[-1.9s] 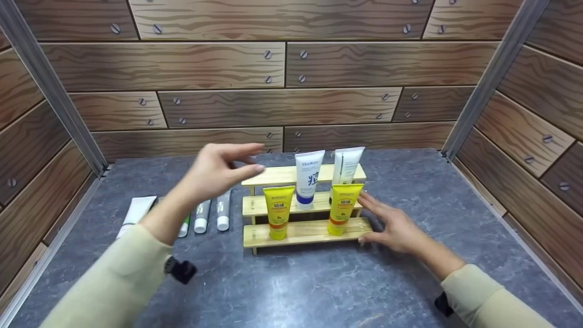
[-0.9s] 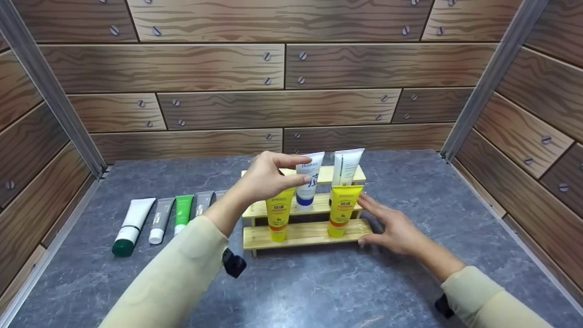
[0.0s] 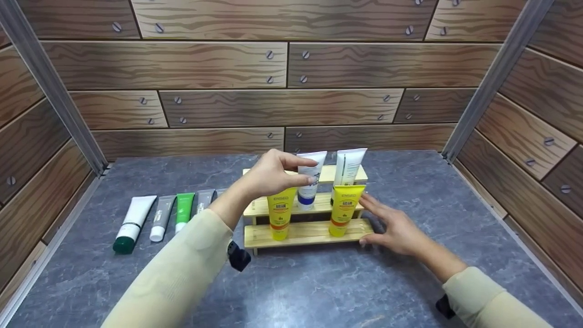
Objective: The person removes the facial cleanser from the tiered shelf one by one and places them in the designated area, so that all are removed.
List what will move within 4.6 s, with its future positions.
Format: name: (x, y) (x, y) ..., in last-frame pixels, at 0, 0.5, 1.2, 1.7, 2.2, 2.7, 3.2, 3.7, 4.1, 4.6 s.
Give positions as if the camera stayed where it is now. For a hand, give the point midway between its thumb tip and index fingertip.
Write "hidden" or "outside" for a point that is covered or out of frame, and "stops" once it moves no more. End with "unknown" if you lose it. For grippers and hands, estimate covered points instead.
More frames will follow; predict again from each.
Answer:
white tube with blue band: (310, 177) (310, 176) (303, 173) (292, 164) (262, 152) (236, 153) (215, 170) (207, 197) (211, 218) (216, 241)
left hand: (325, 178) (323, 177) (312, 166) (299, 155) (269, 141) (241, 140) (221, 155) (214, 177) (221, 196) (228, 217)

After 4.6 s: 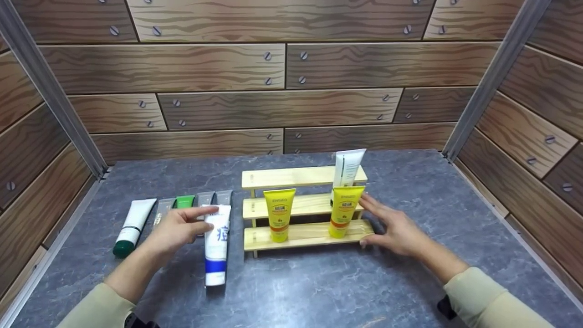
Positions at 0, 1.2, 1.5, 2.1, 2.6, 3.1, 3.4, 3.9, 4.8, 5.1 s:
white tube with blue band: (216, 244) (221, 267) (222, 268) (225, 269) (224, 269) (221, 269) (220, 268) (219, 268) (219, 269) (218, 275)
left hand: (227, 219) (234, 248) (235, 249) (236, 247) (235, 247) (233, 247) (232, 247) (229, 248) (228, 249) (224, 246)

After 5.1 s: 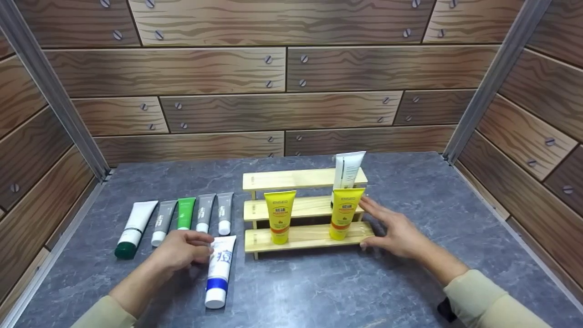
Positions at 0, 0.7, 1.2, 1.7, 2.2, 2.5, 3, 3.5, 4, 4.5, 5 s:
white tube with dark green cap: (345, 178) (345, 178) (345, 178) (345, 178) (345, 178) (347, 178) (347, 177) (347, 177) (346, 174) (340, 160) (306, 143)
left hand: (225, 248) (240, 198) (298, 165) (344, 161) (361, 166) (363, 171) (362, 175) (357, 175) (356, 169) (348, 155) (312, 140)

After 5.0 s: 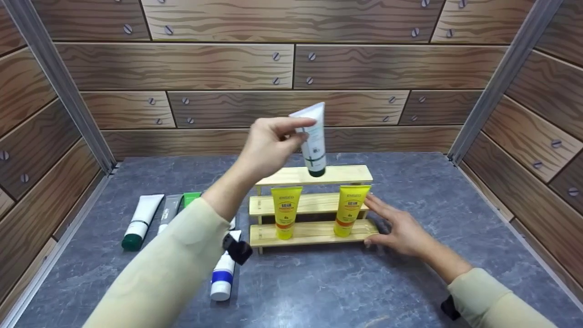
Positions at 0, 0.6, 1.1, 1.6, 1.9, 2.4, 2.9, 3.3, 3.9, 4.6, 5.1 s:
white tube with dark green cap: (312, 139) (266, 132) (233, 146) (214, 167) (205, 181) (197, 211) (195, 241) (194, 261) (199, 268) (201, 266) (202, 264)
left hand: (320, 136) (269, 128) (236, 139) (216, 157) (208, 168) (201, 193) (203, 219) (205, 238) (210, 248) (213, 246) (215, 245)

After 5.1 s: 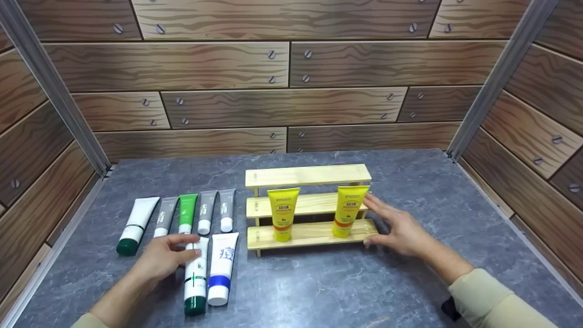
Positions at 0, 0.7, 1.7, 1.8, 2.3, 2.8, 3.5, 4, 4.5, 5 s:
white tube with dark green cap: (195, 274) (192, 272) (192, 271) (191, 262) stops
left hand: (212, 248) (207, 248) (199, 249) (197, 249) (201, 237) (242, 228) (290, 214) (297, 217) (295, 216) (293, 211)

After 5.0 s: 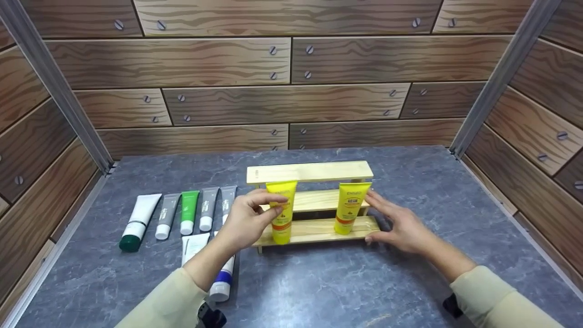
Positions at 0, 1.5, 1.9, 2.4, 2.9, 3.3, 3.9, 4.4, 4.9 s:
yellow tube with orange stripe: (281, 212) (178, 217) (169, 228) (159, 253) (155, 268) (155, 273) stops
left hand: (294, 208) (190, 199) (185, 209) (178, 233) (176, 247) (178, 254) (179, 251) (175, 253) (174, 253)

